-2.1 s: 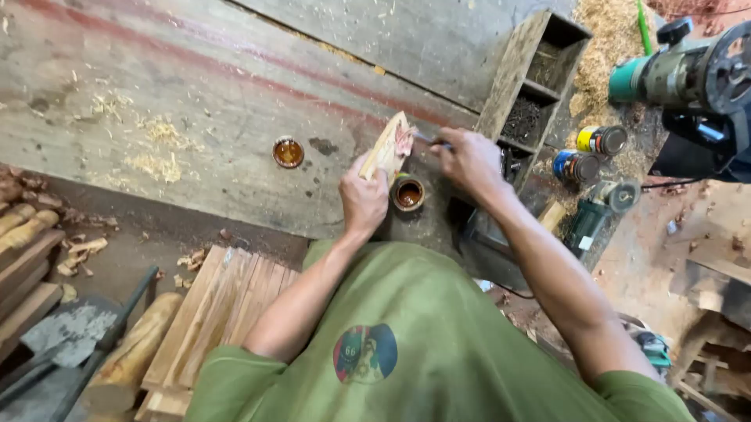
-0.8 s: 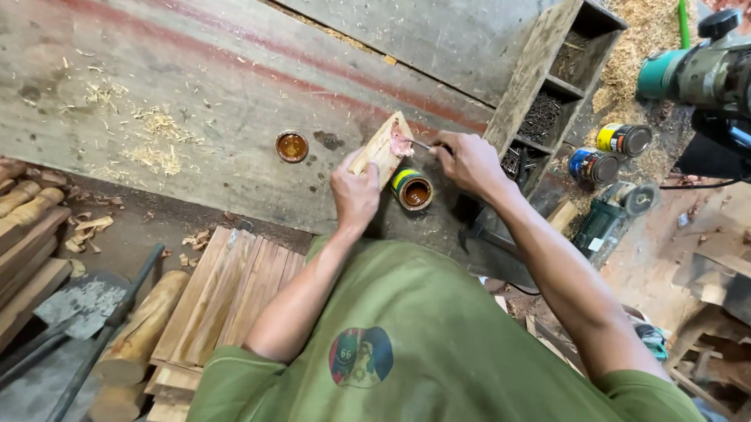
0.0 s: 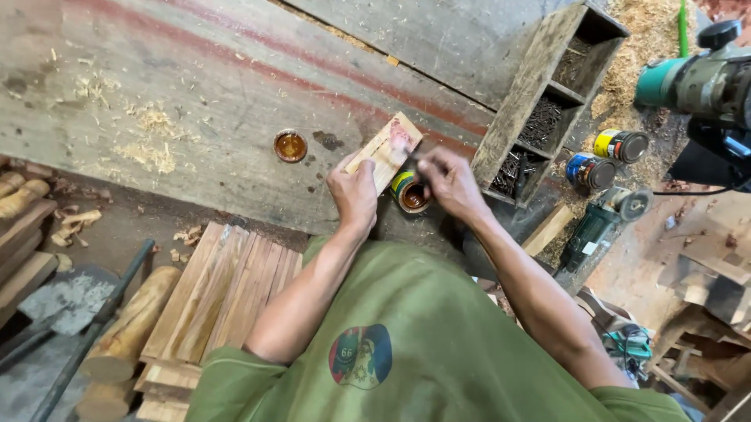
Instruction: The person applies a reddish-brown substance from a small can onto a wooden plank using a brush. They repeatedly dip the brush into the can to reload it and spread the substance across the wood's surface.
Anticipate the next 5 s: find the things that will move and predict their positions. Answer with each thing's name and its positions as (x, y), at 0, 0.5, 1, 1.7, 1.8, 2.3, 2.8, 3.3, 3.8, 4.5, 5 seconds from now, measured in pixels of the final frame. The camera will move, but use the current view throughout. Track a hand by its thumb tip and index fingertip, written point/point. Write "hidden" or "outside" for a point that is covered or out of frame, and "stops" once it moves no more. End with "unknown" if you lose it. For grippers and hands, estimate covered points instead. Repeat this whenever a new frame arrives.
blue-handled putty knife: (422, 164) (420, 155) (427, 154) (414, 160) (424, 163) (425, 150) (435, 144) (437, 147) (413, 150) (432, 149) (424, 152)
right hand: (420, 164)/(415, 166) (418, 157)/(413, 156) (415, 159)/(419, 150) (412, 168)/(415, 168) (424, 172)/(429, 170) (423, 158)/(422, 156) (433, 153)/(430, 149) (435, 156)/(435, 156) (418, 159)/(416, 159) (424, 159)/(421, 154) (421, 160)/(422, 153)

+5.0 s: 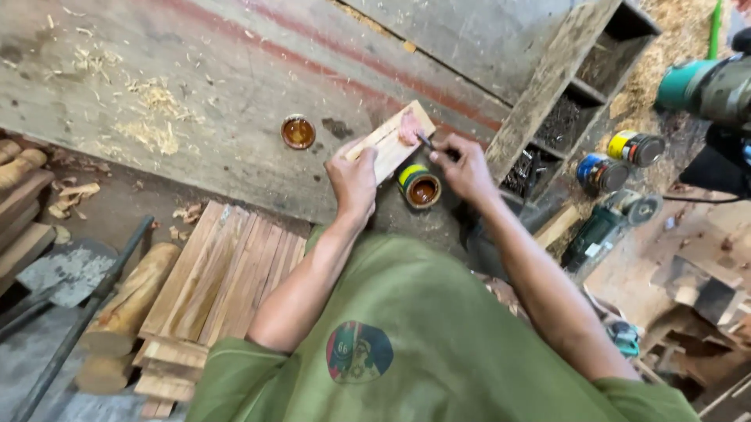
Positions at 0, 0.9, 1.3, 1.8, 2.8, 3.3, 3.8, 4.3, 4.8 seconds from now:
short wooden plank with pink putty: (387, 143) (381, 139) (390, 134) (406, 181) (398, 180) (411, 195) (408, 170) (399, 168) (379, 153)
blue-handled putty knife: (437, 148) (437, 155) (442, 152) (461, 225) (450, 216) (445, 207) (466, 223) (453, 205) (483, 256)
left hand: (378, 149)/(369, 139) (357, 135)/(347, 139) (363, 132)/(355, 135) (372, 182)/(368, 176) (361, 186)/(364, 176) (382, 199)/(376, 187) (373, 191)/(370, 175) (368, 180)/(368, 171) (359, 163)/(359, 161)
right hand: (433, 156)/(434, 149) (428, 160)/(435, 157) (450, 140)/(447, 137) (456, 201)/(458, 214) (440, 217)/(446, 217) (438, 211)/(444, 212) (455, 232)/(468, 228) (446, 210)/(444, 209) (481, 246)/(488, 233)

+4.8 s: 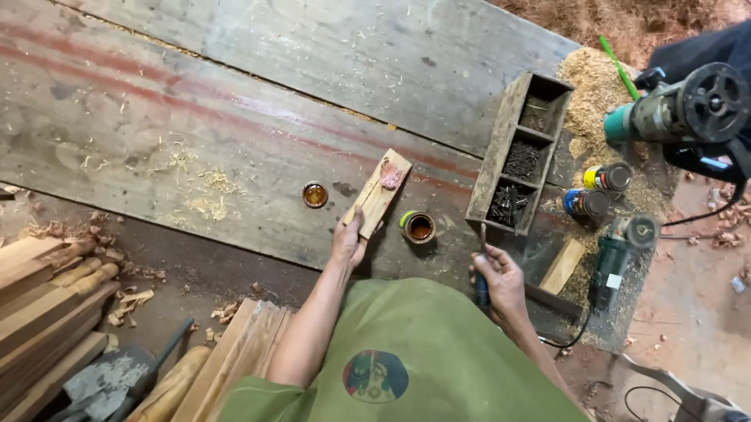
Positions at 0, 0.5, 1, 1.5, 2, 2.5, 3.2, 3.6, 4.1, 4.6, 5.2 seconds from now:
blue-handled putty knife: (482, 270) (476, 271) (496, 264) (517, 248) (504, 247) (500, 250) (494, 243) (489, 235) (433, 218) (411, 193) (418, 180)
small can with yellow-green label: (418, 226) (418, 226) (418, 226) (414, 237) (368, 249) (342, 247) (332, 200) (366, 222) (378, 214) (377, 203) (378, 200)
left hand: (362, 203)/(363, 205) (352, 233)/(348, 241) (418, 262)/(400, 223) (428, 251)/(407, 227) (388, 258)/(353, 245) (364, 257)/(330, 253) (359, 210)/(317, 197) (394, 241)/(352, 209) (401, 231)/(365, 196) (395, 220)/(365, 187) (397, 219)/(364, 184)
right hand: (476, 259)/(482, 249) (480, 265)/(473, 255) (502, 281)/(498, 263) (524, 255)/(534, 242) (516, 241)/(515, 237) (509, 245)/(509, 242) (503, 235)/(499, 240) (486, 235)/(491, 231) (422, 225)/(438, 207) (401, 199)/(413, 183) (413, 180)/(424, 170)

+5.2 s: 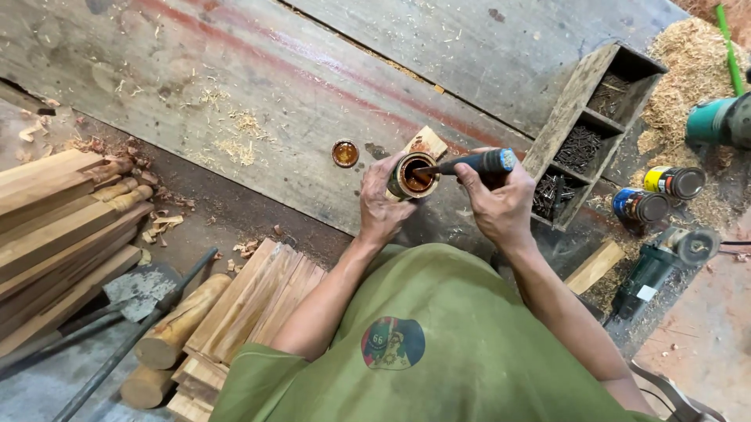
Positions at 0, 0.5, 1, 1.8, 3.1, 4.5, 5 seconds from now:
blue-handled putty knife: (465, 164) (477, 163) (467, 165) (457, 165) (457, 158) (461, 160) (484, 193)
small can with yellow-green label: (414, 176) (409, 174) (361, 179) (377, 180) (393, 178) (411, 119) (410, 116)
round metal can lid: (344, 154) (344, 154) (344, 154) (344, 154) (344, 154) (344, 154) (377, 134)
left hand: (432, 199)/(403, 156) (421, 198)/(400, 157) (382, 191)/(344, 163) (397, 200)/(363, 164) (414, 195)/(385, 157) (423, 136)/(404, 97) (358, 158)/(340, 132)
right hand: (460, 164)/(473, 154) (475, 158)/(479, 156) (463, 161)/(472, 163) (448, 166)/(462, 163) (455, 150)/(461, 153) (452, 158)/(463, 156) (487, 190)/(494, 194)

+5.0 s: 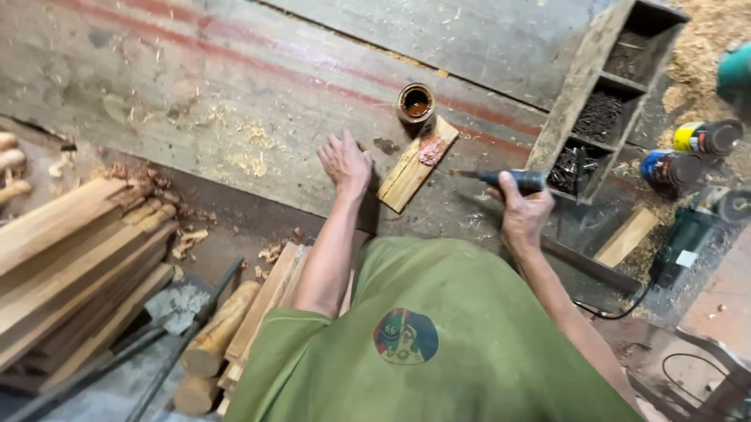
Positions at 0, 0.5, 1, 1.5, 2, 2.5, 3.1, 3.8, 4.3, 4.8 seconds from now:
short wooden plank with pink putty: (418, 163) (418, 163) (418, 163) (418, 163) (418, 163) (418, 163) (397, 165) (411, 188) stops
blue-handled putty knife: (499, 177) (500, 183) (500, 183) (501, 179) (543, 202) (637, 259) (517, 218) (461, 186) (450, 194) (450, 188)
small can with yellow-green label: (415, 107) (416, 107) (415, 107) (432, 83) (429, 102) (675, 107) (657, 135) stops
round metal can lid: (386, 127) (423, 99) (424, 98) (434, 97) (445, 96) (542, 112) (673, 133) stops
left hand: (368, 155)/(346, 132) (430, 120)/(411, 105) (431, 97)/(418, 80) (440, 60)/(420, 50) (439, 113)/(433, 87) (648, 153)/(696, 125) (396, 214)/(367, 190) (399, 202)/(394, 196) stops
right hand: (502, 173)/(510, 177) (507, 180)/(518, 181) (504, 180)/(514, 177) (507, 177)/(516, 173) (570, 200)/(560, 198) (664, 261)/(657, 261) (535, 228)/(519, 223) (463, 194)/(461, 183) (453, 204)/(448, 196) (450, 197)/(444, 190)

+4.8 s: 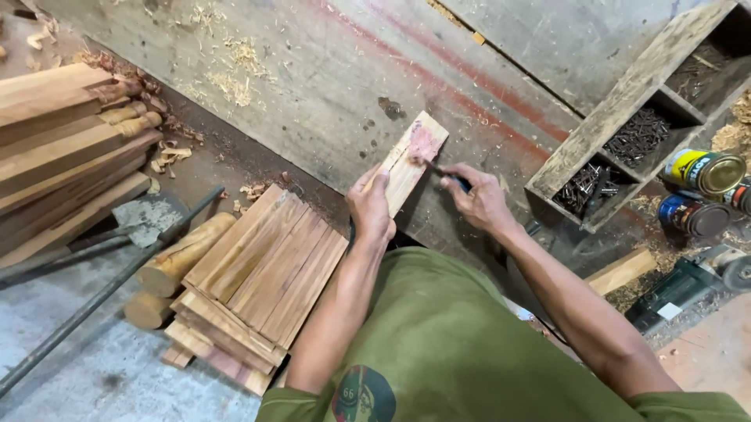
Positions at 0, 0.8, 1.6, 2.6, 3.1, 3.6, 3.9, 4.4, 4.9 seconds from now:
blue-handled putty knife: (446, 173) (460, 145) (455, 162) (438, 162) (458, 153) (442, 175) (454, 157) (436, 170) (456, 154)
right hand: (443, 183)/(440, 174) (475, 162)/(467, 157) (460, 174)/(459, 173) (453, 176)/(447, 173) (456, 163)/(452, 151) (438, 184)/(435, 176) (452, 165)/(450, 155) (433, 177)/(431, 169) (467, 162)/(462, 164)

